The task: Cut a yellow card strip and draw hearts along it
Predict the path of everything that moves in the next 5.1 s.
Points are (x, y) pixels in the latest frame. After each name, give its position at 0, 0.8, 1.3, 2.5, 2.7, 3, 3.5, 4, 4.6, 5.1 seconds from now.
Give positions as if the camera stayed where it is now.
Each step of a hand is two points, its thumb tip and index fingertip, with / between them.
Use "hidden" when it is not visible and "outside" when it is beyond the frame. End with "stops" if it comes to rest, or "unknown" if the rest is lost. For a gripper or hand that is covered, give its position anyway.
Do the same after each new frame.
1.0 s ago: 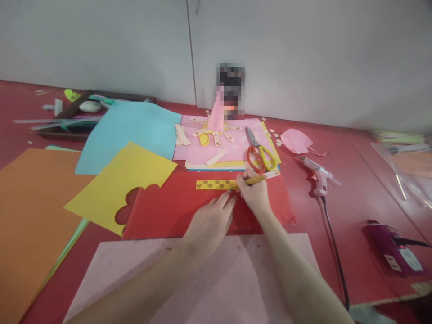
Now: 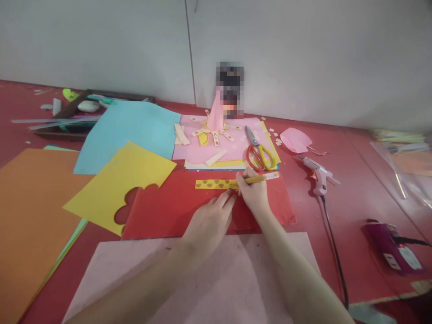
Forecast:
yellow marker pen: (257, 179) (256, 179) (259, 178) (258, 179) (259, 178) (257, 179) (272, 179) (287, 178) (265, 187) (256, 190)
right hand: (238, 175)/(245, 184) (238, 176)/(245, 185) (241, 174)/(246, 184) (241, 174)/(246, 184) (241, 175)/(246, 184) (240, 176)/(246, 185) (253, 167)/(255, 178) (273, 162)/(265, 166) (250, 178)/(251, 176) (245, 180)/(245, 178)

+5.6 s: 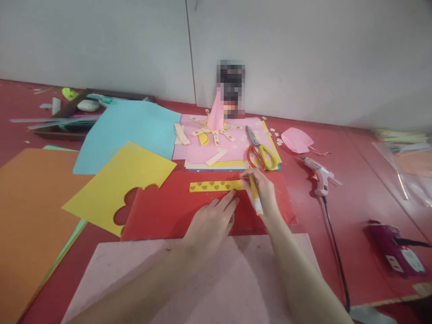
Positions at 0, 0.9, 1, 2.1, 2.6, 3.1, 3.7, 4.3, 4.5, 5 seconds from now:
yellow marker pen: (255, 192) (255, 192) (255, 192) (255, 191) (256, 192) (263, 187) (263, 183) (261, 179) stops
right hand: (247, 183)/(244, 179) (246, 183)/(244, 179) (246, 183)/(244, 179) (245, 184)/(243, 179) (246, 184)/(244, 179) (251, 172)/(249, 173) (241, 170)/(244, 175) stops

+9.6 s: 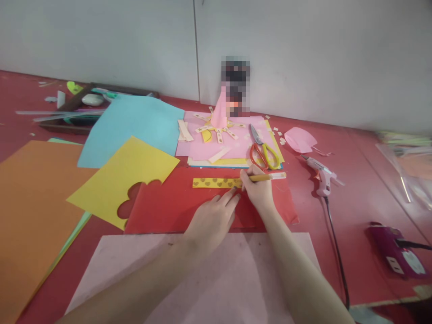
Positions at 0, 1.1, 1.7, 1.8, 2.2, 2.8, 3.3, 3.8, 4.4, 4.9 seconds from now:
yellow marker pen: (261, 178) (262, 178) (263, 177) (262, 177) (262, 177) (262, 177) (262, 177) (276, 179) (271, 179) (269, 179)
right hand: (242, 172)/(249, 182) (244, 170)/(250, 181) (244, 171)/(250, 181) (244, 171)/(250, 181) (244, 171)/(250, 180) (244, 172)/(251, 182) (243, 173)/(250, 182) (258, 168)/(259, 179) (252, 168)/(254, 180) (250, 169)/(252, 180)

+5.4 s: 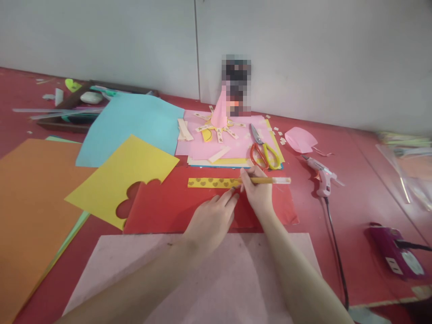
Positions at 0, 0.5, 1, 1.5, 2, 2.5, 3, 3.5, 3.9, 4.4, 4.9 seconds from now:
yellow marker pen: (264, 180) (261, 180) (278, 180) (276, 182) (275, 180) (273, 181) (271, 183) (268, 179) (265, 178) (261, 177) (260, 178)
right hand: (245, 170)/(249, 180) (241, 171)/(247, 183) (257, 164)/(257, 173) (260, 164)/(259, 172) (258, 165)/(257, 174) (256, 168)/(253, 175) (254, 168)/(252, 176) (247, 167)/(250, 175) (244, 168)/(250, 176) (244, 172)/(250, 183) (241, 173)/(249, 184)

